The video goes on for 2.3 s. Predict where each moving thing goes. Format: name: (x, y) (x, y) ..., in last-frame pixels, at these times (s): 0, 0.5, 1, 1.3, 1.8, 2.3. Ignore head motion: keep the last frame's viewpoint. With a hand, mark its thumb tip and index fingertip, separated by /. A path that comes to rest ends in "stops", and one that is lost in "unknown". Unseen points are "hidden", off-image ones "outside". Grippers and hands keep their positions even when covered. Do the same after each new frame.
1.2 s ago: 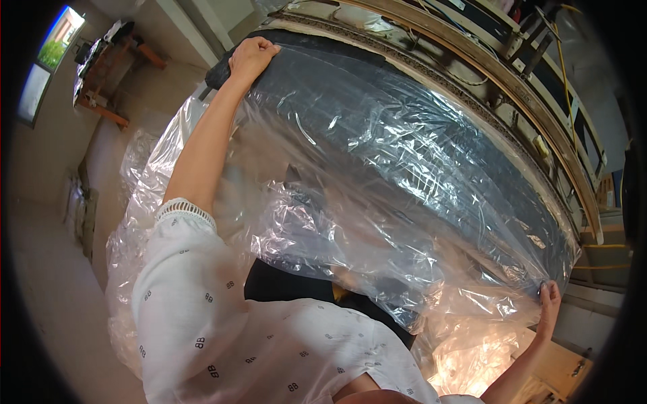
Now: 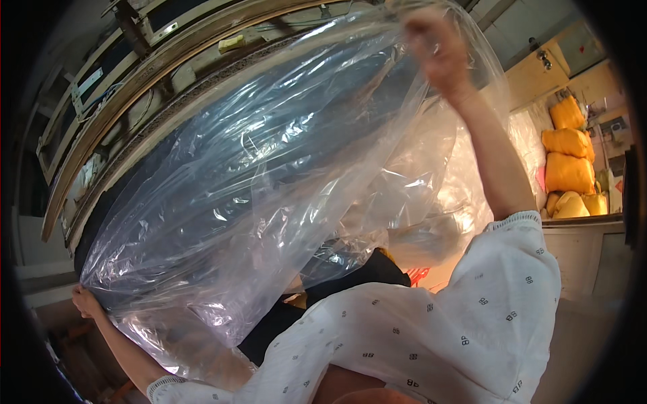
large clear plastic sheet: (278, 187) (274, 184) (267, 197) (275, 205) (247, 197) (258, 180)
left hand: (78, 285)/(77, 288) (81, 298)/(79, 302) (75, 322)/(76, 326) (86, 370)/(86, 371) (82, 362)/(81, 354) (68, 245)/(67, 247)
right hand: (410, 39)/(411, 18) (371, 56)/(383, 41) (354, 48)/(356, 45) (347, 58)/(349, 54) outside (388, 17)/(389, 17)

